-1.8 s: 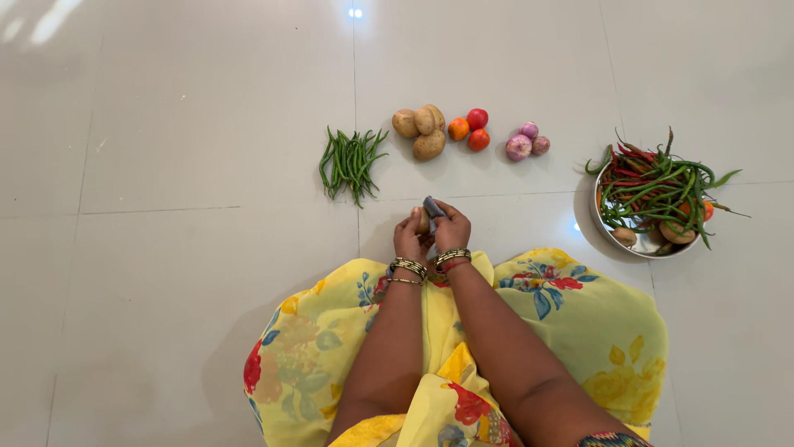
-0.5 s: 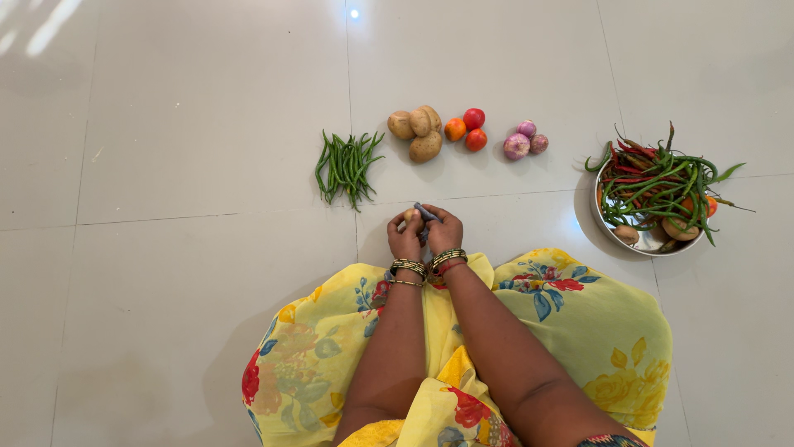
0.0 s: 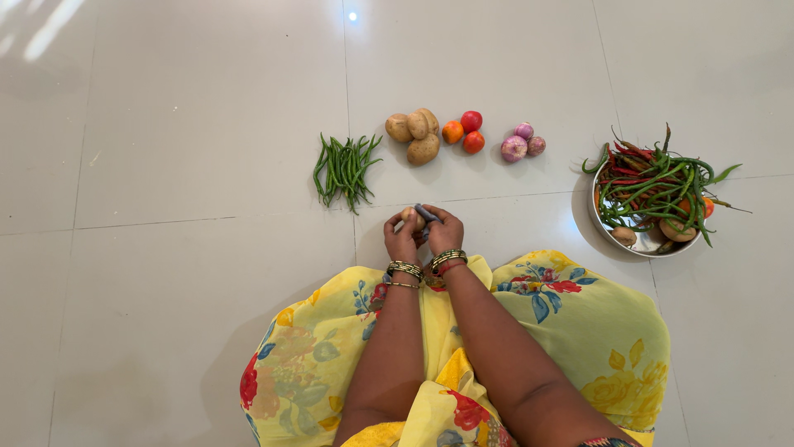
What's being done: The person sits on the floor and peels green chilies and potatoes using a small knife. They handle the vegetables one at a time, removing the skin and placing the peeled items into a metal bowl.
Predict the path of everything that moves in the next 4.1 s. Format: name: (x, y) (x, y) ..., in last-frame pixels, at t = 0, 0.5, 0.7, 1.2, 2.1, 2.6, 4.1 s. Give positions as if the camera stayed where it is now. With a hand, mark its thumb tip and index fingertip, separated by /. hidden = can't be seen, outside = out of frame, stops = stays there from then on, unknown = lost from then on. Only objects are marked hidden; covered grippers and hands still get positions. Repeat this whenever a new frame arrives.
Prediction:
left hand: (411, 211)/(403, 214) (401, 209)/(405, 211) (403, 210)/(403, 213) (404, 210)/(400, 210) (391, 209)/(406, 209) (399, 209)/(407, 209) (398, 208)/(403, 205)

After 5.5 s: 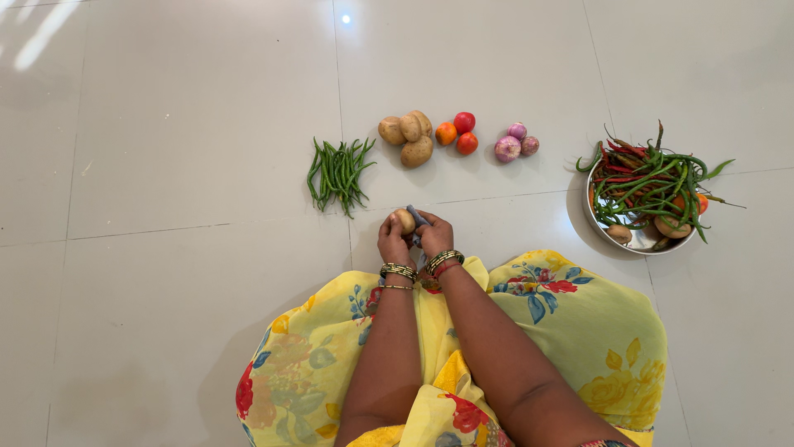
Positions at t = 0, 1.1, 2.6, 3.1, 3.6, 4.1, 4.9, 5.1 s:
small light brown potato: (403, 222) (407, 206) (404, 210) (398, 206) (407, 214) (407, 215) (399, 216) (397, 211)
gray vegetable peeler: (417, 219) (420, 199) (421, 207) (417, 208) (414, 204) (414, 205) (411, 209) (414, 214)
left hand: (391, 214)/(397, 212) (407, 201)/(403, 194) (403, 202)/(406, 200) (396, 199)/(396, 194) (403, 206)/(408, 202) (402, 205)/(407, 203) (393, 203)/(396, 202) (391, 201)/(394, 198)
right hand: (419, 230)/(414, 210) (427, 209)/(416, 192) (429, 213)/(416, 198) (427, 214)/(415, 198) (425, 212)/(411, 196) (426, 214)/(411, 198) stops

